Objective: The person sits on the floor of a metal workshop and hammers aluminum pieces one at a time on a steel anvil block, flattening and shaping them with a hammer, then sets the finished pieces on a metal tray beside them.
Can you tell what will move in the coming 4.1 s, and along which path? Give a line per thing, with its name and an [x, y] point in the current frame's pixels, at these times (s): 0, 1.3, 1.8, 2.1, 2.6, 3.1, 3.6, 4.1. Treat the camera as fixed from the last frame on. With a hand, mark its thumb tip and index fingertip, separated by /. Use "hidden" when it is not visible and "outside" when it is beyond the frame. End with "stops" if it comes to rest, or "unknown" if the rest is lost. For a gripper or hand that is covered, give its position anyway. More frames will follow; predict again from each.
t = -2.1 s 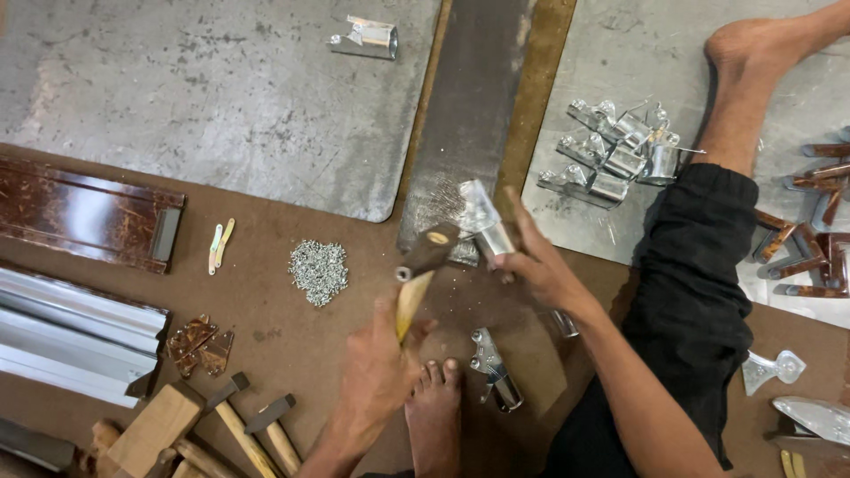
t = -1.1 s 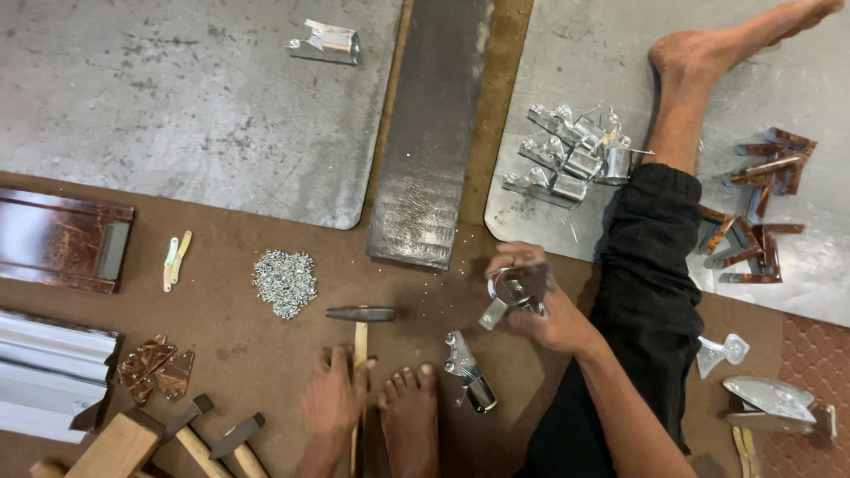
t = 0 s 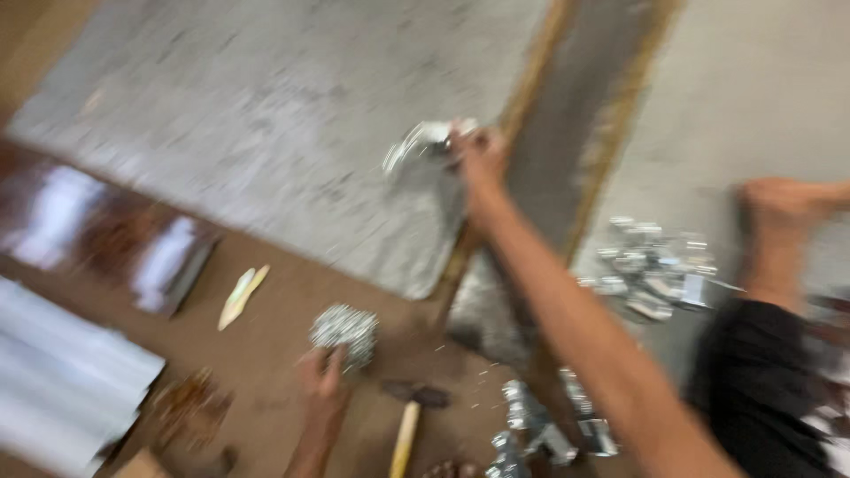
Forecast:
yellow-handled hammer: [405, 436] [405, 436] [405, 436] [405, 436] [405, 436] [394, 431] [474, 450] [459, 403]
shiny metal bracket with tube end: [428, 141] [573, 464] outside outside [477, 464] [513, 407] [508, 381] [515, 394]
left hand: [336, 361]/[342, 330] [500, 365]/[514, 357] [465, 410]/[493, 442] [456, 405]/[477, 438] [429, 395]/[452, 401] [395, 461]/[383, 439] [453, 450]/[463, 416] [441, 430]/[446, 400]
right hand: [446, 110]/[452, 124] [575, 455]/[571, 399] outside/[472, 469] outside/[461, 472] [467, 467]/[458, 439] [504, 407]/[498, 389] [504, 389]/[499, 379] [499, 386]/[501, 369]

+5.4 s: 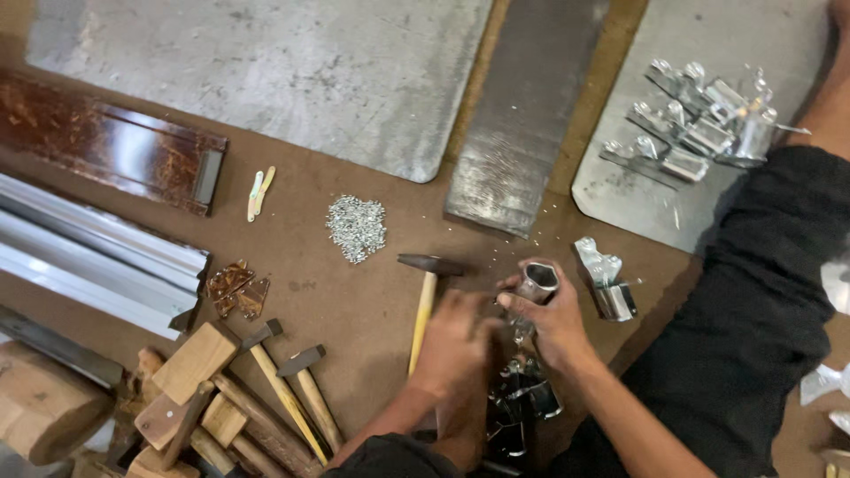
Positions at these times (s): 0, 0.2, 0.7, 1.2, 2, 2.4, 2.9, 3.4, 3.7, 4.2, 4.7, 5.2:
yellow-handled hammer: [424, 312] [424, 312] [424, 312] [424, 312] [424, 312] [411, 310] [465, 302] [476, 267] [477, 297] [441, 372] [448, 292] [440, 274]
shiny metal bracket with tube end: [533, 295] [534, 295] [501, 345] [573, 259] [595, 237] [567, 236] [560, 239] [562, 237] [557, 237] [553, 233] [550, 205] [574, 217]
left hand: [487, 323]/[479, 301] [506, 315]/[506, 292] [490, 328]/[493, 328] [361, 248]/[353, 232] [511, 237]/[518, 222] [414, 333]/[396, 317] [451, 303]/[444, 274] [448, 293]/[452, 261] [459, 294]/[455, 269] [486, 311]/[464, 307] [456, 292]/[434, 287] [449, 296]/[436, 273]
right hand: [504, 298]/[524, 266] [532, 287]/[534, 269] [485, 346]/[491, 311] [534, 283]/[545, 254] [548, 250]/[567, 229] [528, 251]/[548, 229] [527, 249]/[541, 229] [523, 249]/[538, 228] [535, 248]/[539, 224] [536, 248]/[540, 223] [516, 232]/[521, 204] [539, 227]/[557, 199]

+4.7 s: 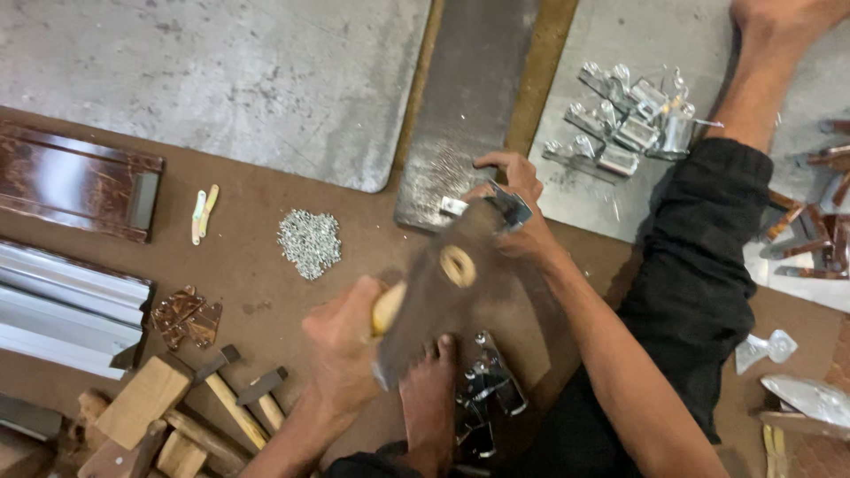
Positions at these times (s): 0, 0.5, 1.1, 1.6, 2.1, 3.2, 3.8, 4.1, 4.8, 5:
yellow-handled hammer: [398, 303] [393, 283] [450, 270] [388, 276] [446, 251] [396, 277] [441, 258] [408, 297] [362, 324] [362, 324]
shiny metal bracket with tube end: [497, 207] [521, 217] [495, 209] [513, 180] [479, 176] [580, 174] [480, 192] [479, 198] [527, 236] [546, 229]
left hand: [409, 301]/[385, 299] [406, 304]/[392, 282] [436, 269]/[426, 258] [405, 303]/[390, 296] [438, 279]/[433, 245] [416, 302]/[394, 273] [448, 284]/[433, 253] [418, 325]/[402, 292] [314, 259]/[316, 244] [343, 262]/[341, 251]
right hand: [467, 235]/[469, 207] [489, 228]/[504, 200] [481, 237]/[492, 190] [516, 237]/[535, 162] [493, 229]/[500, 175] [543, 226]/[548, 175] [494, 222]/[491, 209] [487, 235]/[495, 203] [500, 261]/[534, 214] [507, 266]/[524, 222]

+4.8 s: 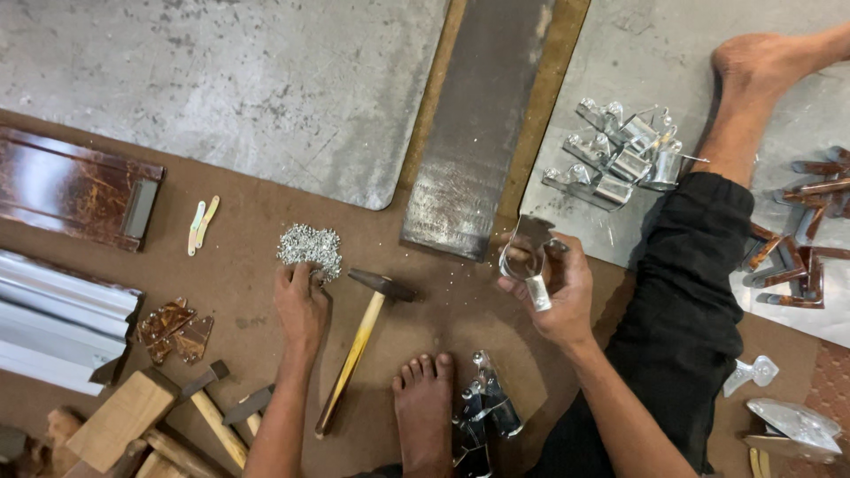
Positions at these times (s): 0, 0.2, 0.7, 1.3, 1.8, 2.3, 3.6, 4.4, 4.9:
yellow-handled hammer: [359, 343] [359, 343] [363, 332] [381, 316] [408, 310] [404, 333] [367, 341] [368, 337] [405, 273]
shiny metal bracket with tube end: [529, 259] [547, 253] [517, 223] [458, 227] [454, 226] [458, 227] [512, 249] [482, 246] [481, 248]
left hand: [313, 275]/[316, 260] [343, 279]/[342, 268] [397, 307]/[372, 282] [378, 339]/[363, 310] [379, 312]/[378, 287] [404, 332]/[392, 305] [312, 273]/[311, 268] [364, 368]/[353, 350] [377, 305]/[375, 269]
right hand: [503, 282]/[536, 238] [510, 287]/[525, 245] [506, 251]/[533, 210] [461, 249]/[464, 203] [458, 247]/[464, 204] [458, 251]/[460, 212] [522, 265]/[507, 235] [480, 267]/[487, 221] [486, 267]/[484, 222]

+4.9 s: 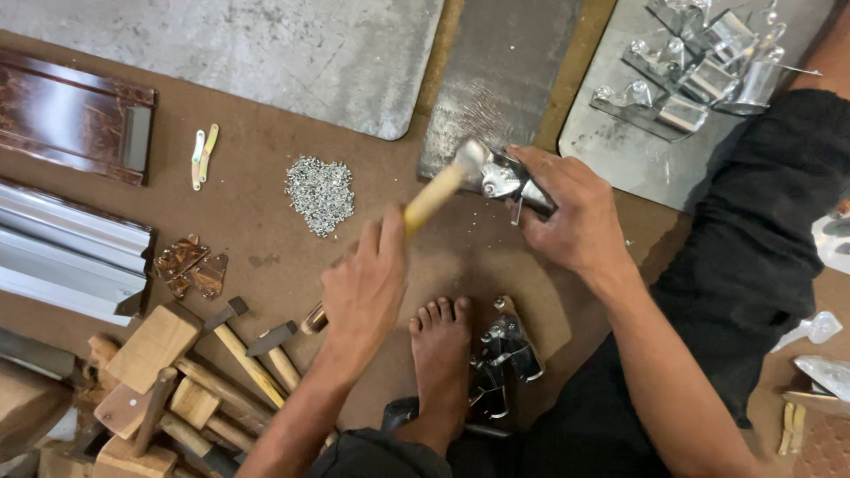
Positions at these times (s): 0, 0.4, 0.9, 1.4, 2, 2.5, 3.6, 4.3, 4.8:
yellow-handled hammer: [422, 210] [421, 219] [430, 211] [387, 285] [387, 285] [387, 285] [419, 235] [397, 286] [389, 299]
shiny metal bracket with tube end: [511, 182] [511, 185] [510, 180] [519, 178] [531, 185] [540, 173] [532, 177] [546, 182] [579, 182]
left hand: [392, 244]/[388, 205] [398, 245]/[389, 213] [412, 253]/[405, 231] [325, 214]/[321, 194] [311, 216]/[311, 200] [460, 171]/[469, 145] [417, 280]/[409, 226] [384, 274]/[372, 264] [353, 235]/[349, 213]
right hand: [516, 204]/[517, 149] [521, 206]/[520, 156] [517, 202]/[520, 152] [537, 195]/[552, 148] [526, 208]/[551, 154] [539, 203]/[555, 149] [502, 205]/[520, 147] [550, 206]/[584, 125] [604, 188]/[637, 131]

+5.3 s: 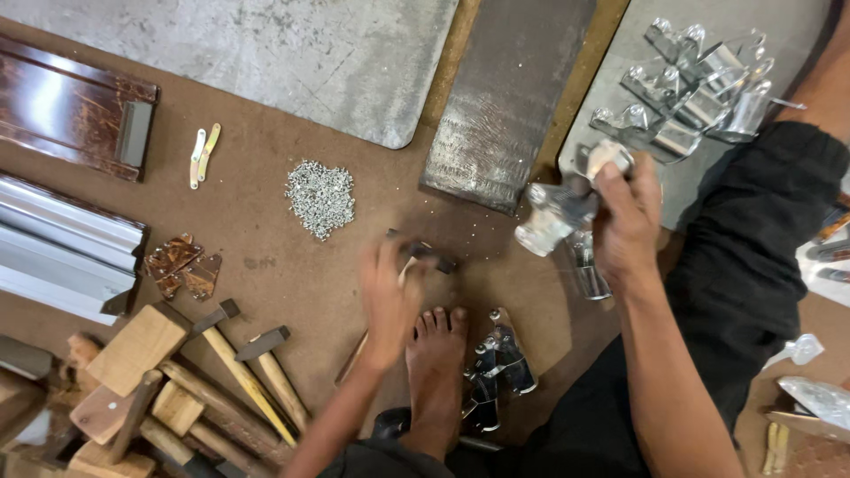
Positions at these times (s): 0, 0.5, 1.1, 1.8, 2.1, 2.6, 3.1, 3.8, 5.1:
yellow-handled hammer: [402, 281] [392, 271] [411, 285] [383, 290] [383, 290] [383, 290] [374, 274] [420, 270] [372, 315]
shiny metal bracket with tube end: [571, 197] [513, 176] [528, 167] [532, 223] stops
shiny metal bracket with tube end: [588, 266] [588, 266] [588, 266] [588, 266] [583, 254] [688, 213] [502, 176] [493, 168] [541, 188]
left hand: [428, 263]/[410, 239] [396, 299]/[371, 285] [457, 327]/[438, 288] [327, 229]/[320, 212] [315, 221]/[317, 209] [460, 207]/[440, 172] [381, 301]/[361, 285] [440, 335]/[424, 284] [420, 204]/[426, 194]
right hand: [609, 169]/[607, 163] [518, 160]/[541, 163] [511, 159]/[532, 162] [596, 254]/[610, 225] [578, 288]/[593, 263] [672, 250]/[715, 186] [496, 201]/[511, 145] [489, 198]/[498, 144] [526, 220]/[562, 164]

